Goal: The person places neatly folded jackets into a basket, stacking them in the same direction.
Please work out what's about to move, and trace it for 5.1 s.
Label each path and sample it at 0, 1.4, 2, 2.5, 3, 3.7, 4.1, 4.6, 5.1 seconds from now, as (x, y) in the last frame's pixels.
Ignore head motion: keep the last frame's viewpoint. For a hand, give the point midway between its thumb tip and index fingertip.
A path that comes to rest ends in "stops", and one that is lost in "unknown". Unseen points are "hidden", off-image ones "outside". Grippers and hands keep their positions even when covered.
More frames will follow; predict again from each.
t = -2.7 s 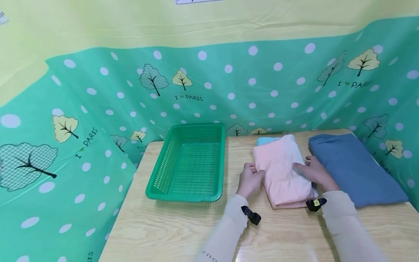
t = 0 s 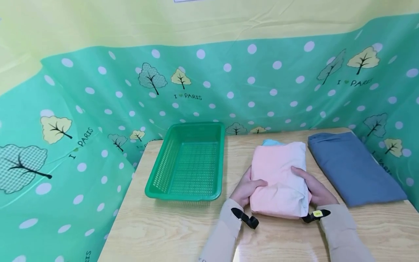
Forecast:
folded pink and light-blue jacket: (280, 179) (266, 165) (257, 157) (246, 154) (228, 153) (203, 152) (196, 152) (192, 155) (191, 155)
left hand: (264, 174) (250, 176) (238, 165) (228, 159) (213, 161) (187, 162) (181, 161) (178, 161) (177, 160)
right hand: (287, 170) (271, 154) (265, 143) (252, 141) (234, 140) (210, 140) (205, 140) (202, 144) (199, 146)

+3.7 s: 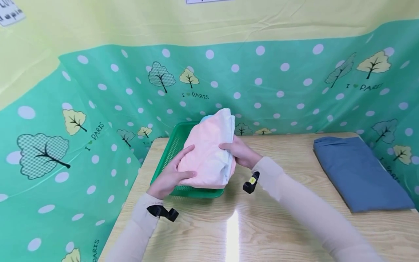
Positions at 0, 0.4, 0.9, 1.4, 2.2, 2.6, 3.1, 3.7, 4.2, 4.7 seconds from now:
folded pink and light-blue jacket: (209, 151) (201, 150) (198, 154) (196, 153) (200, 161) stops
left hand: (193, 160) (187, 159) (184, 159) (182, 158) (189, 164) (194, 174) (196, 177) (201, 170) (218, 160) (263, 166)
right hand: (216, 140) (211, 140) (207, 143) (205, 145) (203, 149) (201, 175) (205, 185) (211, 184) (255, 167) (334, 158)

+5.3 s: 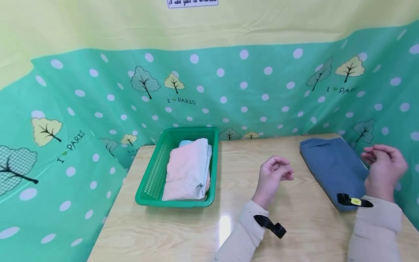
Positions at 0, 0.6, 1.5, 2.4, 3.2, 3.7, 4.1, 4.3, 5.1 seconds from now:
folded dark blue jacket: (342, 172) (342, 172) (329, 171) (299, 174) (287, 172) (282, 167) (279, 164) (277, 163) (273, 159)
left hand: (290, 167) (292, 171) (291, 175) (278, 173) (270, 167) (264, 163) (263, 161) (262, 160) (256, 155)
right hand: (375, 147) (371, 157) (353, 168) (313, 164) (302, 162) (297, 157) (294, 156) (293, 155) (287, 154)

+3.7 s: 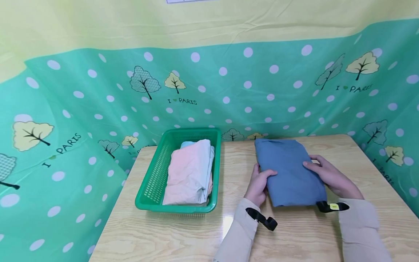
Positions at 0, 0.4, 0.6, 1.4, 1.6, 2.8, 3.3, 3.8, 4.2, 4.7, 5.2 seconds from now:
folded dark blue jacket: (289, 172) (286, 169) (284, 168) (279, 164) (278, 164) (270, 166) (254, 171) (224, 176) (202, 171) (189, 164) (185, 164)
left hand: (269, 166) (268, 164) (267, 163) (261, 158) (262, 158) (246, 154) (231, 162) (201, 165) (179, 163) (169, 163) (164, 162)
right hand: (304, 160) (301, 159) (300, 158) (293, 157) (292, 157) (284, 151) (270, 156) (240, 165) (218, 159) (205, 154) (202, 154)

